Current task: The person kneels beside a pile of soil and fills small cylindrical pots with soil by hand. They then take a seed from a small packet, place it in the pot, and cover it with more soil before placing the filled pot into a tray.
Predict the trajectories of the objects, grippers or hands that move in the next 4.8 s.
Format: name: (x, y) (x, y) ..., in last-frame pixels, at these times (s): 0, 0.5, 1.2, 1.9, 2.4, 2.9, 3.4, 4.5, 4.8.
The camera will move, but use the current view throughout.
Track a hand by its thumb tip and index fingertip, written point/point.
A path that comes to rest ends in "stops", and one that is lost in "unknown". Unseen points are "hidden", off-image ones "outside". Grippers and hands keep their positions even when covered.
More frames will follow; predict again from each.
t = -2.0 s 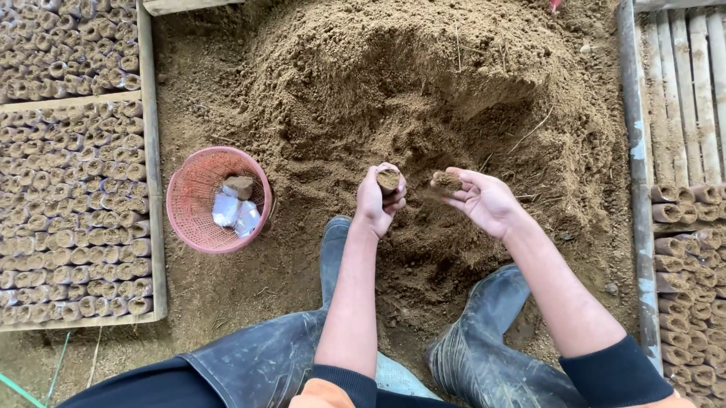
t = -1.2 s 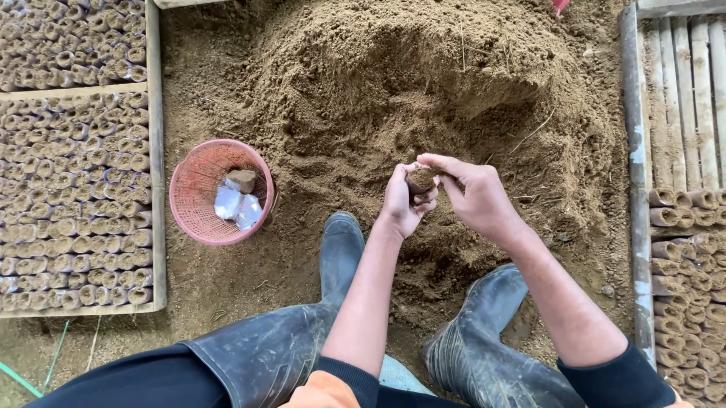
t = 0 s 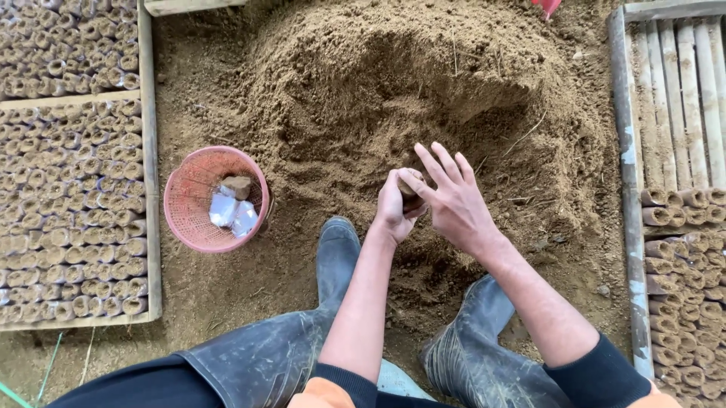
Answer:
small soil-filled plastic pot: (408, 187) (386, 181) (392, 184) (409, 187) (405, 189) (405, 188) (403, 190) (407, 185) (406, 185)
left hand: (404, 168)/(417, 179) (382, 162)/(393, 176) (390, 170)/(399, 177) (404, 172)/(413, 182) (399, 171)/(413, 180) (403, 170)/(409, 180) (399, 172)/(413, 182) (402, 169)/(417, 178) (401, 170)/(419, 179)
right hand: (442, 192)/(400, 172) (428, 211)/(420, 205) (451, 168)/(445, 157) (451, 180)/(436, 149) (430, 197)/(394, 176) (448, 194)/(407, 167) (438, 200)/(396, 177) stops

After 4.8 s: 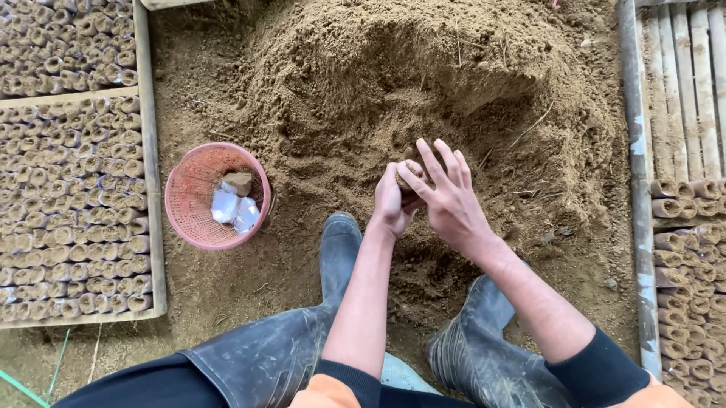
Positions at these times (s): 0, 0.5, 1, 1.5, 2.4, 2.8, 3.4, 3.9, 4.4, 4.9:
right hand: (440, 192)/(398, 169) (453, 186)/(402, 163) (441, 196)/(396, 173) (440, 197)/(394, 175) (442, 203)/(401, 181) (437, 191)/(408, 180) (433, 190)/(409, 184) (444, 190)/(403, 171) stops

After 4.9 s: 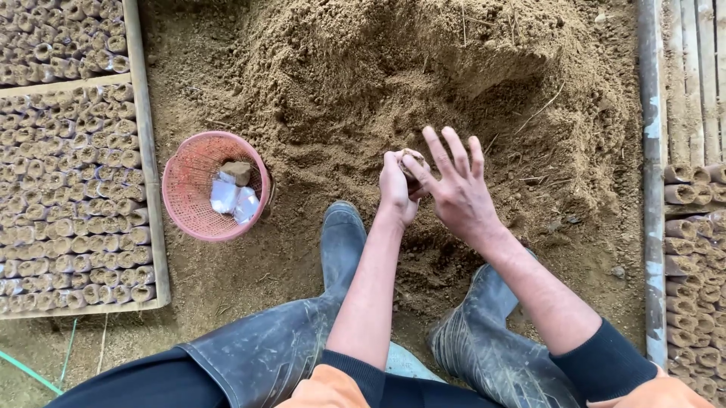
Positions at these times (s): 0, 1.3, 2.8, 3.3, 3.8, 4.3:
small soil-filled plastic pot: (411, 168) (415, 171) (411, 171) (410, 169) (415, 171) (433, 174)
left hand: (400, 149)/(420, 157) (401, 151)/(422, 162) (399, 151)/(415, 161) (394, 149)/(416, 160) (389, 149)/(421, 149) (409, 143)/(441, 151)
right hand: (453, 179)/(404, 158) (448, 182)/(409, 168) (453, 176)/(422, 154) (437, 180)/(408, 170) (423, 189)/(413, 150) (436, 190)/(431, 166)

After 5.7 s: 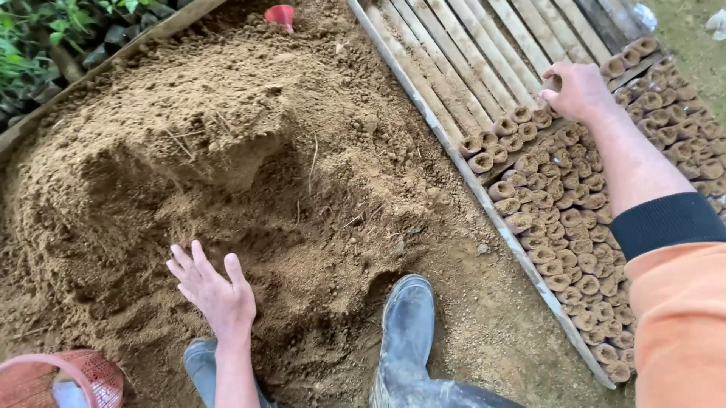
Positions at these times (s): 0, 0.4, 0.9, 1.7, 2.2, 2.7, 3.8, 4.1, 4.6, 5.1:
small soil-filled plastic pot: (551, 85) (535, 84) hidden hidden hidden hidden hidden hidden hidden hidden
empty clear plastic sleeve: hidden hidden hidden hidden hidden hidden hidden hidden (88, 367) (42, 361)
left hand: (228, 256)/(192, 242) (227, 256)/(182, 239) (226, 256)/(178, 240) (225, 259)/(188, 236) (189, 280)/(249, 238) (180, 288)/(233, 247) (99, 373)/(95, 365) (112, 362)/(91, 357) (92, 369)/(81, 357) (38, 361)/(27, 339)
right hand: (540, 97)/(545, 87) (527, 93)/(524, 81) (532, 87)/(526, 83) (494, 85)/(479, 124) (302, 314)/(266, 292) (277, 302)/(224, 292) (259, 276)/(244, 249) (269, 272)/(257, 245) (271, 268)/(259, 243) (269, 260)/(256, 242)

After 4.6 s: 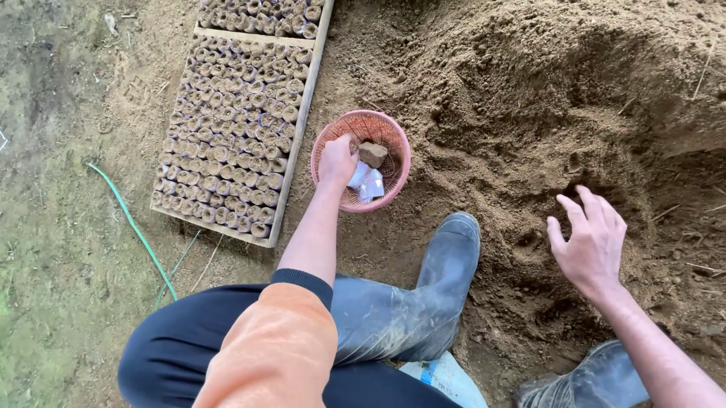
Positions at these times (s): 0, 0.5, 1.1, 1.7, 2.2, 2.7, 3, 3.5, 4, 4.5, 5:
empty clear plastic sleeve: (353, 150) (381, 125) (620, 182) (638, 192) (604, 203) (615, 189) (610, 194) (597, 203) (604, 198) (605, 197) (593, 199)
left hand: (355, 153)/(355, 140) (385, 123)/(387, 103) (602, 182)/(607, 150) (623, 194)/(619, 183) (605, 192)/(601, 202) (617, 200)/(617, 199) (607, 184)/(601, 214) (604, 178)/(592, 202) (561, 147)/(573, 164) (567, 150)/(573, 162) (599, 185)/(579, 162)
right hand: (551, 219)/(564, 193) (554, 212)/(563, 190) (637, 192)/(627, 186) (646, 201)/(637, 205) (622, 200)/(614, 205) (627, 194)/(626, 200) (629, 192)/(626, 198) (612, 198)/(612, 204) (632, 191)/(624, 202) (633, 189)/(623, 200) (602, 193)/(599, 200)

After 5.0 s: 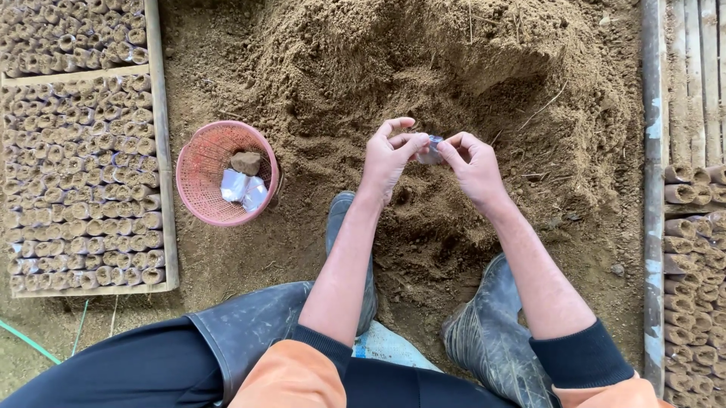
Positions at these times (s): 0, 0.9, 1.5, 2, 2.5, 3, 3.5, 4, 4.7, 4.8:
empty clear plastic sleeve: (431, 150) (430, 143) (408, 108) (423, 82) (444, 73) (438, 79) (424, 86) (406, 95) hidden hidden
left hand: (428, 137)/(412, 121) (432, 143)/(421, 122) (403, 98)/(388, 63) (423, 61)/(409, 29) (450, 42)/(444, 20) (446, 45)/(441, 24) (424, 54)/(423, 37) (406, 59)/(410, 50) (411, 159)/(407, 168) (403, 179)/(395, 178)
right hand: (435, 142)/(436, 149) (432, 146)/(439, 138) (439, 245)/(438, 161) (415, 241)/(433, 179) (457, 169)/(435, 153) (425, 193)/(422, 150) (383, 256)/(367, 233) (410, 198)/(400, 190) (420, 188)/(430, 151) (435, 178)/(432, 157)

